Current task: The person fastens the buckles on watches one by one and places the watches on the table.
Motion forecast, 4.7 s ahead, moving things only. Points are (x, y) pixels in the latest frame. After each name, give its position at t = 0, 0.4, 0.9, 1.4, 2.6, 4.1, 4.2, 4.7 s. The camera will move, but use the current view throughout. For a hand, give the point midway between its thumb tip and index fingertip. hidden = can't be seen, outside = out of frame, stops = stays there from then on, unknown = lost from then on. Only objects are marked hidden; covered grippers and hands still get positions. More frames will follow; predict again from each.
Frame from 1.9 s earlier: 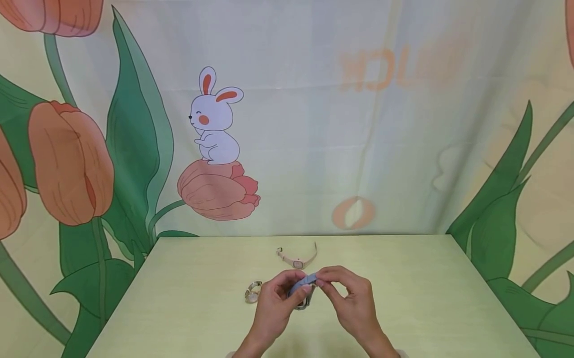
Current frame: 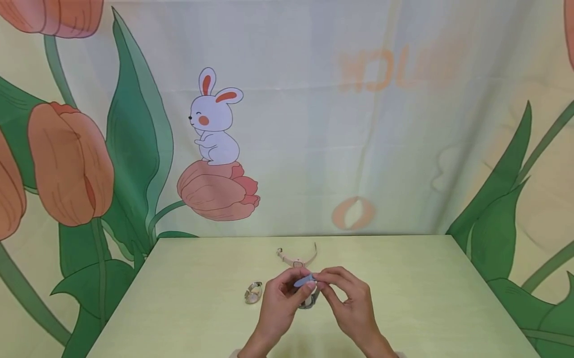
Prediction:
left hand: (305, 267) (302, 270) (294, 274) (291, 271) (298, 276) stops

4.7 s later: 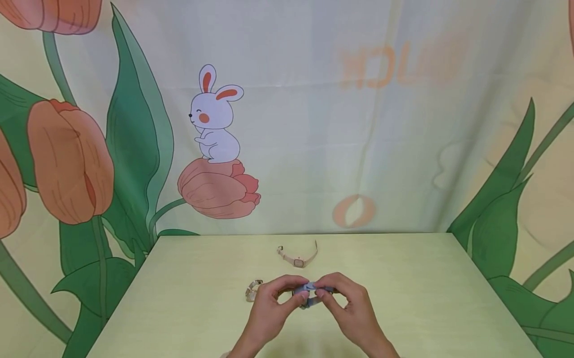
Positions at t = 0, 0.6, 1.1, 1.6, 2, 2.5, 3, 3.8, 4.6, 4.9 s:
blue strap watch: (311, 294) (311, 294) (310, 295) (312, 295) (314, 296) (315, 299) (318, 292) (336, 284) (342, 287) (343, 289)
left hand: (300, 275) (300, 274) (299, 272) (300, 273) (300, 275) (300, 278) (303, 271) (318, 265) (324, 272) (325, 273)
right hand: (307, 276) (306, 275) (310, 271) (308, 270) (310, 273) (311, 278) (315, 269) (332, 264) (337, 268) (337, 269)

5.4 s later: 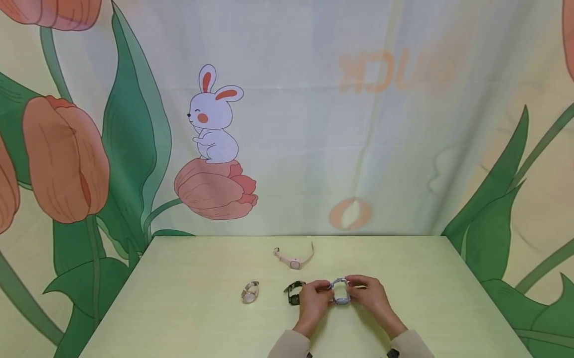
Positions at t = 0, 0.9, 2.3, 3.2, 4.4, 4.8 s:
left hand: (322, 276) (319, 279) (281, 252) (277, 248) (282, 253) (283, 252)
right hand: (333, 272) (337, 272) (308, 248) (299, 247) (296, 254) (298, 252)

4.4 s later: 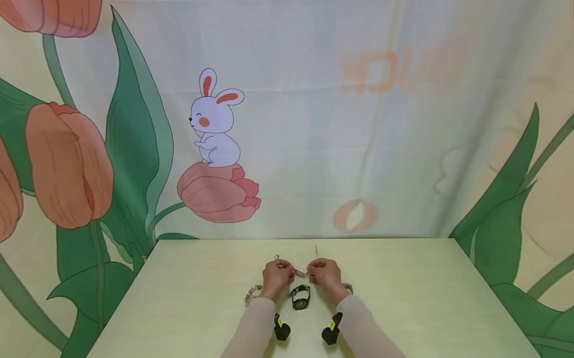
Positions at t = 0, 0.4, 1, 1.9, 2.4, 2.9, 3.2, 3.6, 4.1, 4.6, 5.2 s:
pink strap watch: (300, 272) (300, 274) (300, 271) (304, 283) (308, 289) (307, 293) (310, 294) (312, 295) (313, 295) (313, 296) (313, 301)
left hand: (286, 257) (286, 256) (283, 252) (288, 252) (293, 257) (291, 255) (292, 257) (294, 258) (294, 260) (296, 263) (302, 268)
right hand: (300, 257) (302, 255) (304, 250) (309, 253) (313, 255) (314, 256) (315, 258) (315, 259) (311, 266) (308, 270) (307, 272)

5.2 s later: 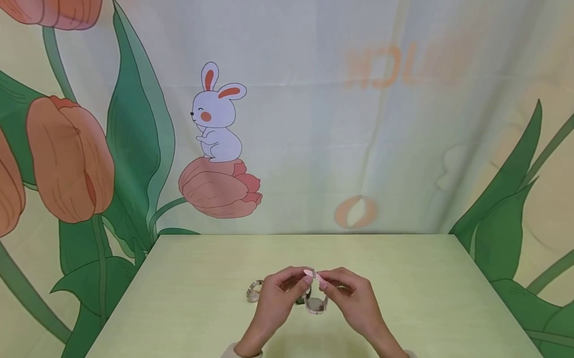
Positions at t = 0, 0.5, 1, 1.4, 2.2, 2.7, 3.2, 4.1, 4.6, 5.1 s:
pink strap watch: (315, 296) (315, 293) (318, 293) (318, 293) (316, 292) (316, 292) (311, 292) (319, 285) stops

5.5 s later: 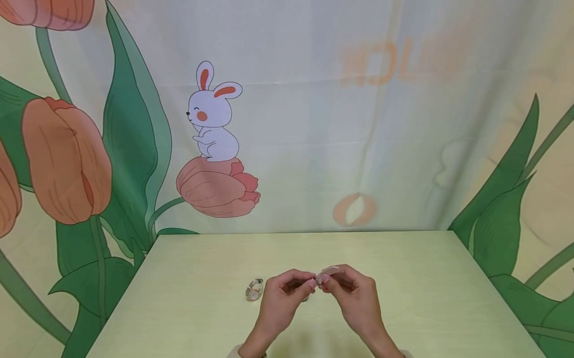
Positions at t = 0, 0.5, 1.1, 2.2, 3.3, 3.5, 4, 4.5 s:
pink strap watch: (319, 280) (321, 281) (317, 283) (319, 282) (312, 283) stops

